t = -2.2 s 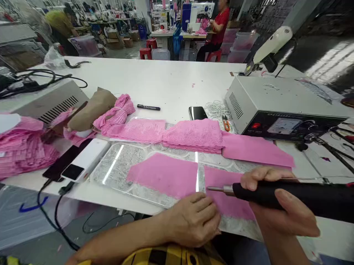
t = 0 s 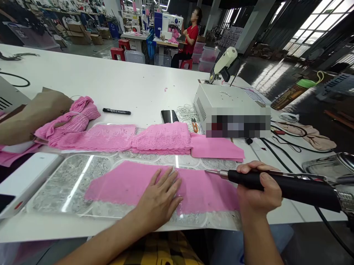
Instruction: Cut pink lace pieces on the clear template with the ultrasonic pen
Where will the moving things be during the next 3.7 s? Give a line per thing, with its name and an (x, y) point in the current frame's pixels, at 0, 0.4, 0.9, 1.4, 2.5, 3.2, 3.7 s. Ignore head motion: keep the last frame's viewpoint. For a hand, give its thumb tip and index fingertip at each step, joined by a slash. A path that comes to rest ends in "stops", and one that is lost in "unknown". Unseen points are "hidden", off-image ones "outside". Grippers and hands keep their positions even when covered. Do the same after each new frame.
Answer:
black ultrasonic pen: (279, 186) (295, 188) (295, 191) (301, 191) (325, 210) (345, 224) outside
right hand: (261, 176)/(260, 171) (280, 179)/(277, 174) (279, 182)/(279, 176) (282, 180)/(282, 175) (304, 196)/(303, 189) (318, 208)/(315, 200) (327, 209)/(324, 203)

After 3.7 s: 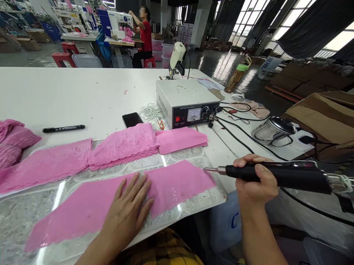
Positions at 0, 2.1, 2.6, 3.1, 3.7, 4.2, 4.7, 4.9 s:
black ultrasonic pen: (274, 175) (291, 194) (261, 205) (219, 221) hidden hidden hidden hidden
lined pink lace piece: (177, 184) (173, 180) (172, 188) (108, 211) (100, 215) (98, 218) (90, 212) (67, 174)
lined pink lace piece: (80, 211) (80, 211) (80, 211) (80, 211) (97, 220) (91, 226) (82, 219) (65, 177)
left hand: (149, 199)/(152, 181) (211, 202)/(205, 192) (185, 164)/(184, 165) (50, 229)/(54, 231) (42, 256)/(47, 233) (31, 264)/(45, 250) (15, 229)/(23, 232) outside
right hand: (257, 168)/(256, 164) (281, 184)/(281, 178) unknown

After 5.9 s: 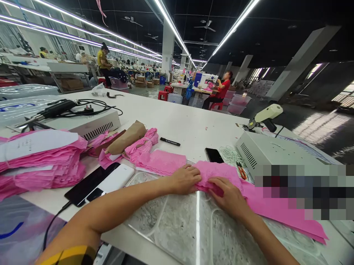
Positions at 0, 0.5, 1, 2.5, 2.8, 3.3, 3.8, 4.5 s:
sheer pink lace piece: (218, 175) (221, 176) (204, 187) (179, 212) stops
sheer pink lace piece: hidden hidden hidden (218, 174) (218, 176) (217, 175) (218, 175) (278, 186)
left hand: (197, 189)/(197, 184) (197, 172)/(198, 176) (171, 180)/(171, 186) unknown
right hand: (210, 188)/(207, 183) (213, 182)/(211, 179) (227, 214)/(218, 205) (210, 187)/(208, 187) (208, 186)/(207, 186) (211, 183)/(210, 185) (209, 175)/(207, 172) (319, 197)/(314, 189)

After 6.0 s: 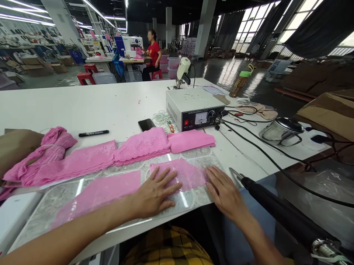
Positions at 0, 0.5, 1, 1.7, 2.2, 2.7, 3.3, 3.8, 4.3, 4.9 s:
sheer pink lace piece: (183, 175) (171, 180) (176, 187) (181, 190) stops
plain pink mesh piece: hidden hidden hidden (191, 142) (194, 141) (192, 141) (182, 177) (185, 181) stops
plain pink mesh piece: hidden hidden hidden (191, 142) (194, 141) (192, 140) (183, 176) (186, 180) stops
left hand: (173, 204)/(182, 185) (161, 213)/(166, 190) (160, 202)/(164, 190) (176, 158)/(177, 156) (176, 148)/(176, 152) (178, 143)/(177, 144) (165, 184)/(163, 190) (165, 194)/(163, 199) (164, 209)/(164, 201) (163, 201)/(162, 205)
right hand: (212, 186)/(206, 174) (206, 198)/(200, 182) (212, 196)/(209, 185) (187, 143)/(185, 143) (189, 144)/(186, 143) (192, 144)/(190, 144) (203, 182)/(197, 180) (210, 187)/(203, 184) stops

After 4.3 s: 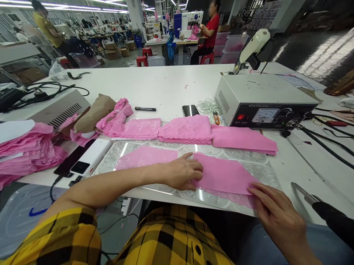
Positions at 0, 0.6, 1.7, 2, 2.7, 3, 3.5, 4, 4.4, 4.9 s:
plain pink mesh piece: (223, 175) (224, 174) (217, 168) (218, 169) (219, 169) (219, 168) (221, 171) (227, 183) stops
plain pink mesh piece: (223, 174) (224, 174) (219, 167) (220, 167) (221, 167) (220, 167) (222, 168) (207, 162) (159, 160) (152, 164)
left hand: (193, 190)/(195, 184) (194, 183)/(192, 186) (249, 202)/(244, 185) (252, 201)/(246, 187) (256, 194)/(249, 194) (262, 197)/(254, 196) (255, 187)/(255, 192) (195, 141)/(193, 144) (151, 145)/(146, 150) (132, 153)/(131, 158)
right hand: (255, 194)/(245, 187) (255, 194)/(248, 185) (267, 182)/(265, 184) (267, 181)/(265, 183) (268, 184)/(262, 184) (269, 185)/(263, 185) (275, 193)/(269, 193) (244, 187)/(243, 183) (193, 163)/(193, 161) (175, 174)/(178, 178)

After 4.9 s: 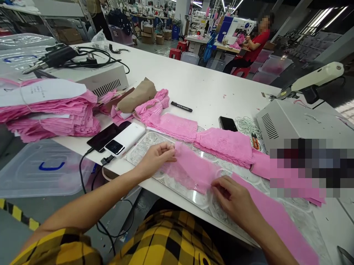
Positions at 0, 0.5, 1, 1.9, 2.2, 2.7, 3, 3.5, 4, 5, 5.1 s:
plain pink mesh piece: (192, 168) (188, 168) (186, 168) (185, 168) (185, 168) (184, 168) (185, 167) (184, 168) (184, 167) (177, 164) (177, 164)
left hand: (180, 151)/(173, 155) (174, 172)/(181, 165) (166, 163)/(168, 164) (165, 166)/(162, 169) (163, 165)/(161, 169) (163, 172)/(163, 171) (172, 187)/(180, 182) (168, 178)/(178, 171) (161, 171)/(174, 165) (194, 198)/(203, 184) (193, 197)/(203, 185)
right hand: (212, 187)/(211, 191) (215, 167)/(215, 170) (214, 182)/(216, 183) (208, 193)/(208, 195) (206, 189)/(205, 194) (210, 194)/(208, 196) (211, 192)/(207, 194) (205, 200)/(195, 196) (209, 204)/(198, 198) (212, 174)/(207, 165) (212, 174)/(207, 165)

